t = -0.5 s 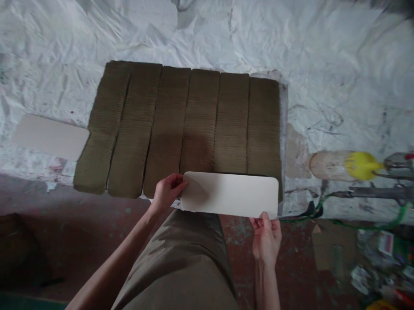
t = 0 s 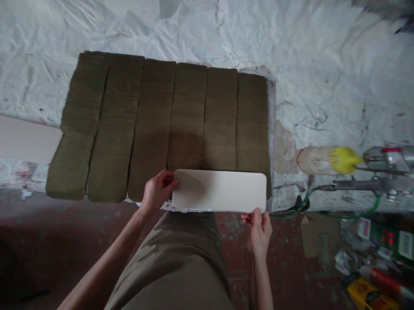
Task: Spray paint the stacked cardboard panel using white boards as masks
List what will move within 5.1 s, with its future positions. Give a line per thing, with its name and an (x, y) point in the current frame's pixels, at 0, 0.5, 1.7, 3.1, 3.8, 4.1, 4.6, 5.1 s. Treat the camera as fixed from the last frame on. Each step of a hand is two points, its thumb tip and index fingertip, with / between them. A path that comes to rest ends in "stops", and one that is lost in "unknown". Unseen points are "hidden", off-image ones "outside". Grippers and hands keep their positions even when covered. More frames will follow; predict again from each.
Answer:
white rounded board: (219, 191) (224, 190) (229, 188) (230, 187) (229, 187) (227, 186) stops
left hand: (178, 181)/(174, 179) (183, 181)/(179, 178) (187, 181)/(182, 179) (189, 179)/(184, 177) (190, 179)/(187, 177) (189, 181)/(188, 178) (192, 180)/(191, 172) (193, 177)/(191, 173)
right hand: (256, 209)/(254, 214) (260, 208)/(257, 213) (268, 205)/(262, 214) (265, 205)/(263, 215) (269, 204)/(266, 213) (270, 201)/(273, 205) (255, 195)/(260, 190) (254, 196)/(258, 191)

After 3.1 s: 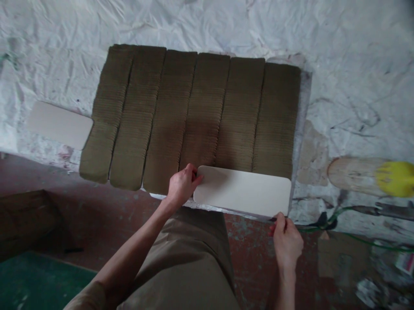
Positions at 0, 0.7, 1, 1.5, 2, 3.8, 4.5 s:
white rounded board: (59, 125) (59, 125) (59, 125) (59, 125) (59, 125) (57, 123) (95, 171)
left hand: (200, 177)/(195, 174) (201, 177)/(198, 174) (200, 179)/(199, 176) (202, 178)/(202, 170) (204, 176)/(202, 170) (59, 141)/(52, 145) (116, 195)/(116, 193)
right hand: (280, 216)/(276, 226) (285, 215)/(280, 223) (287, 213)/(289, 218) (269, 204)/(276, 199) (268, 204)/(273, 199) (247, 201)/(256, 195) (154, 197)/(161, 184)

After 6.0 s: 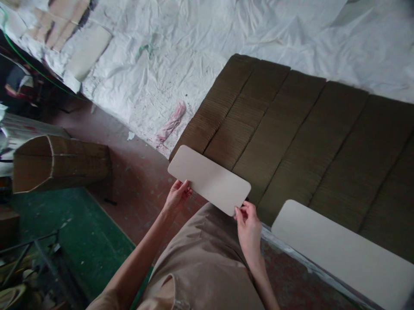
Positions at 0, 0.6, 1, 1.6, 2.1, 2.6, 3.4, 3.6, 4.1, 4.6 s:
white rounded board: (209, 180) (213, 182) (215, 183) (222, 187) (221, 185) (217, 183) (207, 177) stops
left hand: (189, 182)/(186, 182) (192, 185)/(189, 185) (194, 187)/(190, 188) (198, 190)/(193, 192) (197, 188)/(192, 191) (195, 187)/(192, 189) (187, 183)/(183, 184) stops
right hand: (238, 207)/(240, 204) (243, 209)/(244, 206) (246, 209)/(246, 209) (253, 211)/(252, 212) (251, 208)/(252, 212) (249, 206)/(250, 210) (237, 201)/(239, 207) stops

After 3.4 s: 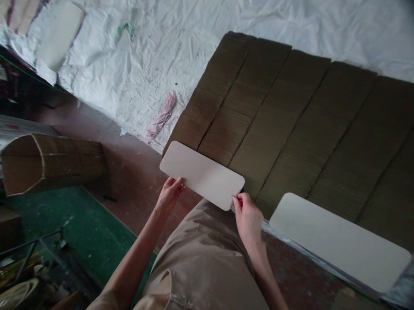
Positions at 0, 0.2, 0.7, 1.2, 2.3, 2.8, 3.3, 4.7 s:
white rounded board: (202, 175) (202, 175) (202, 174) (203, 174) (207, 177) (208, 177) (210, 186) (202, 211)
left hand: (183, 179)/(179, 180) (182, 179)/(179, 180) (183, 178)/(179, 179) (183, 178)/(180, 178) (166, 174)/(172, 180) (161, 153)/(162, 154) (172, 142)/(170, 142) (171, 140)/(168, 138)
right hand: (235, 196)/(237, 201) (235, 195)/(237, 200) (235, 194)/(238, 199) (235, 194)/(238, 200) (236, 195)/(241, 197) (237, 194)/(242, 197) (241, 202)/(245, 205) (238, 220)/(241, 222)

